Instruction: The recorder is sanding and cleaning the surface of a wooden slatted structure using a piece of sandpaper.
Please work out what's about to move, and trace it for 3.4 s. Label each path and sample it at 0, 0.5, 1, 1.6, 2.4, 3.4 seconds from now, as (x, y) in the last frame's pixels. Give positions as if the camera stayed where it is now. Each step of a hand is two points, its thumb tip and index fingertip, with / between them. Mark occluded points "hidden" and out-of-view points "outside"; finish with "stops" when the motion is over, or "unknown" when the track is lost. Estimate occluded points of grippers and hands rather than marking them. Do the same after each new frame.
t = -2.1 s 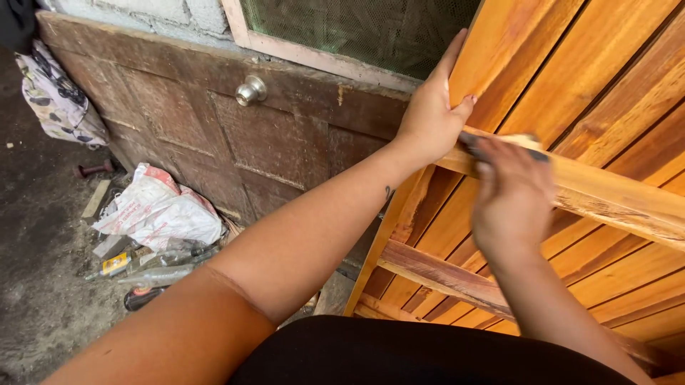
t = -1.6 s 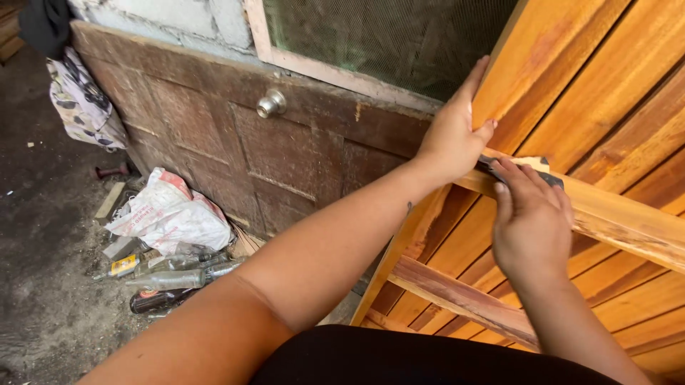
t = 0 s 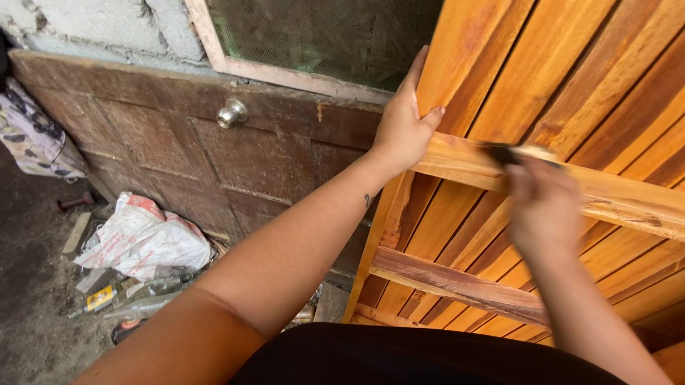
black sandpaper piece: (516, 157) (578, 174) (579, 169) (584, 172) (570, 174) (619, 178)
right hand: (525, 170)/(528, 160) (558, 186)/(560, 178) (557, 186)/(561, 176) (563, 181)/(560, 175) (561, 186)/(557, 179) (582, 188)/(582, 182)

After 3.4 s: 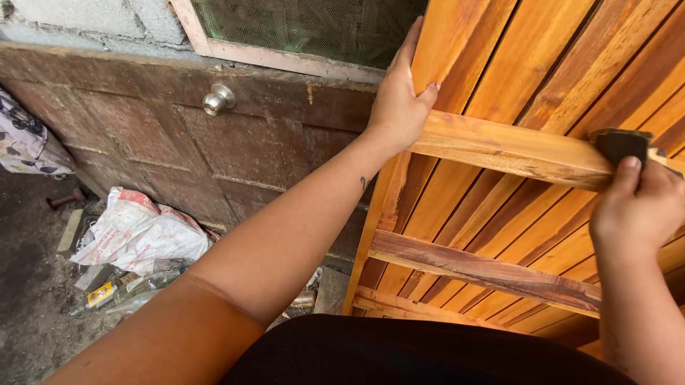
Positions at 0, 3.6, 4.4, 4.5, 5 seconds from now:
black sandpaper piece: (624, 149) hidden outside outside (595, 379)
left hand: (435, 83)/(419, 16) (420, 71)/(408, 5) (443, 59)/(428, 9) (449, 71)/(423, 15) (563, 315)/(546, 273)
right hand: (585, 161)/(585, 154) outside outside outside (634, 370)/(603, 355)

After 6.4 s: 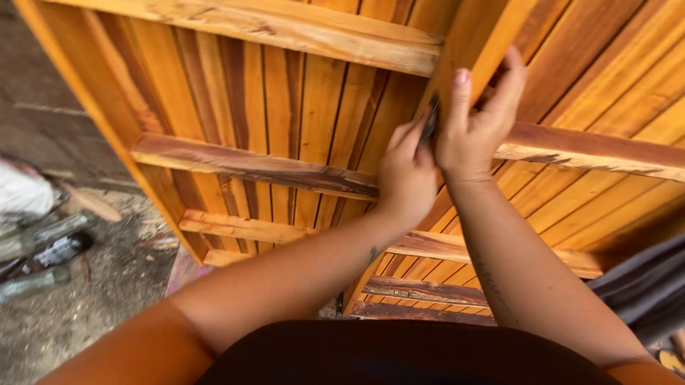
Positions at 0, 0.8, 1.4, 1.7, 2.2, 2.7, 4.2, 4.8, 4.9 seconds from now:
black sandpaper piece: (430, 121) (420, 110) (408, 140) (390, 183) (372, 221) (360, 232) (377, 215) (364, 236) (373, 215)
left hand: (421, 143)/(425, 118) (407, 139)/(418, 96) (402, 148)/(406, 124) (391, 174)/(396, 150) (374, 222)/(378, 210) (362, 234)/(365, 227) (376, 220)/(380, 212) (365, 238)/(367, 235) (371, 228)/(374, 223)
right hand: (467, 71)/(504, 48) (473, 73)/(478, 54) (467, 77)/(477, 50) (462, 88)/(469, 59) (470, 97)/(478, 66) (471, 110)/(475, 76) (478, 107)/(482, 76) (478, 113)/(478, 78) (479, 113)/(479, 78)

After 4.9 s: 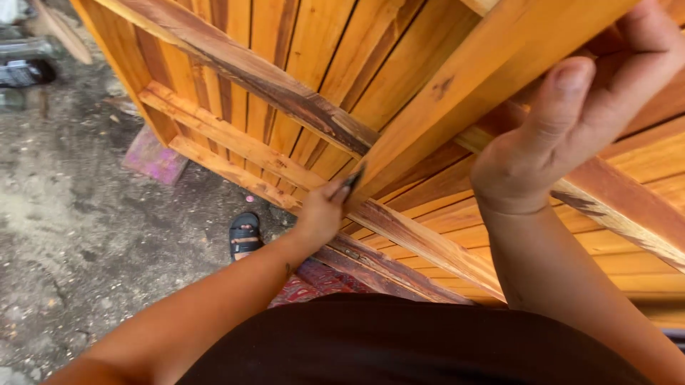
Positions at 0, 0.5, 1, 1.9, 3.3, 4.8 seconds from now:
black sandpaper piece: (352, 182) (364, 175) (443, 103) (437, 84) (509, 14) (430, 121)
left hand: (343, 196)/(349, 192) (355, 178)/(363, 175) (432, 119)/(454, 84) (430, 95)/(449, 66) (472, 58)/(510, 6) (444, 98)/(482, 38)
right hand: (576, 82)/(605, 17) (568, 71)/(604, 11) (603, 38)/(631, 1) (608, 42)/(620, 4) (615, 43)/(615, 18) (645, 40)/(621, 7)

